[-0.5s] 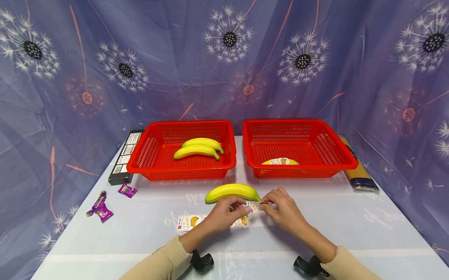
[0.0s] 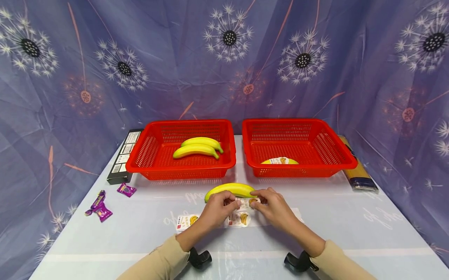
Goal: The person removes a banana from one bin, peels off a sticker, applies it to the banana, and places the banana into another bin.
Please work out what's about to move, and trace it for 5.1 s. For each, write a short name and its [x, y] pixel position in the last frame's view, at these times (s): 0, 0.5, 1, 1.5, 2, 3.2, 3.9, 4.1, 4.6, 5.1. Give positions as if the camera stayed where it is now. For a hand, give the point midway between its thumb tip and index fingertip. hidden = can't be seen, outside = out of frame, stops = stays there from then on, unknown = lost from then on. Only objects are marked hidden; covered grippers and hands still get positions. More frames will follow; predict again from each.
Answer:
white banana-print sticker: [246, 204] [236, 191] stops
left hand: [239, 207] [228, 193] [224, 190] [224, 190] [226, 187] [227, 192] [229, 191] [228, 191] [228, 192] [236, 191]
right hand: [252, 205] [243, 195] [242, 190] [242, 189] [243, 188] [241, 193] stops

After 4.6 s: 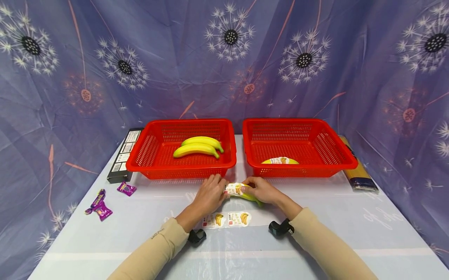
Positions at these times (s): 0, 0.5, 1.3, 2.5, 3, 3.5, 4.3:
left hand: [228, 191] [236, 191] [234, 190] [231, 191] [235, 191] [222, 193] [220, 196]

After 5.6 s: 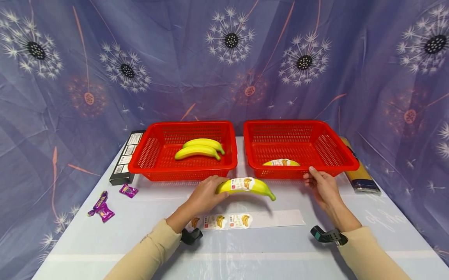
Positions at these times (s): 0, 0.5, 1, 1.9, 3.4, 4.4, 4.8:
yellow banana: [244, 185] [281, 147] [288, 154] [281, 161] stops
white banana-print sticker: [243, 184] [277, 145] [287, 152] [280, 158] stops
left hand: [229, 187] [262, 151] [273, 158] [260, 141] [185, 142] [193, 151] [191, 144]
right hand: [310, 172] [311, 172] [310, 172] [293, 178] [229, 162] stops

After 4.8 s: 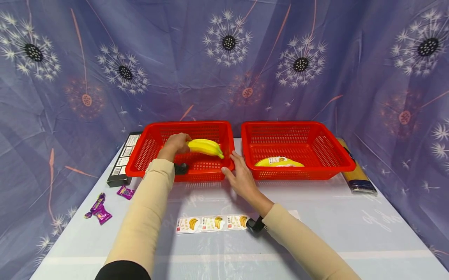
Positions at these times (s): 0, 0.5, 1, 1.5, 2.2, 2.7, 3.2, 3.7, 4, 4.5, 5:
yellow banana: [201, 147] [199, 129] [195, 159] [211, 200] [230, 194] [230, 193] [235, 192] stops
left hand: [189, 145] [182, 136] [178, 170] [194, 206] [221, 197] [223, 195] [221, 213] [223, 225] stops
right hand: [226, 162] [226, 161] [227, 161] [226, 161] [226, 161] [227, 161] [237, 193] [243, 223] stops

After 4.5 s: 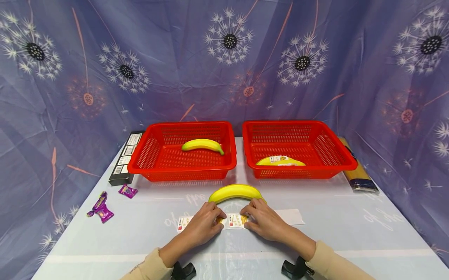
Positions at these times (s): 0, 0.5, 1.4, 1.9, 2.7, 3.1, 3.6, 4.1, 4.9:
white banana-print sticker: [239, 220] [239, 221] [244, 221] [239, 208] [239, 191] stops
left hand: [223, 225] [224, 225] [223, 225] [234, 212] [231, 195] [228, 191] stops
right hand: [243, 223] [244, 222] [246, 223] [245, 211] [246, 196] [246, 192] [245, 191] [249, 190] [242, 192]

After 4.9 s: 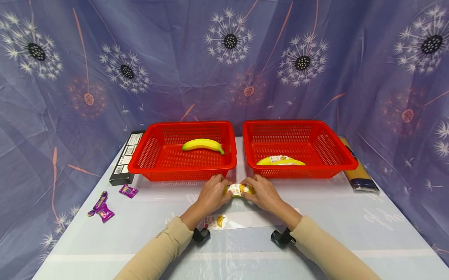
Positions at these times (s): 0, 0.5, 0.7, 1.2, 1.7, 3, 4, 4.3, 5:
yellow banana: [239, 191] [240, 190] [239, 189] [239, 190] [238, 190] [237, 191] [238, 192] [238, 192] [256, 176]
white banana-print sticker: [239, 189] [238, 189] [238, 188] [238, 188] [238, 188] [238, 190] [238, 190] [237, 190] [251, 174]
left hand: [231, 190] [234, 191] [231, 191] [231, 191] [232, 191] [222, 195] [221, 196] [221, 196] [234, 183]
right hand: [242, 192] [243, 193] [241, 192] [243, 192] [245, 193] [244, 194] [289, 179] [303, 172] [304, 171]

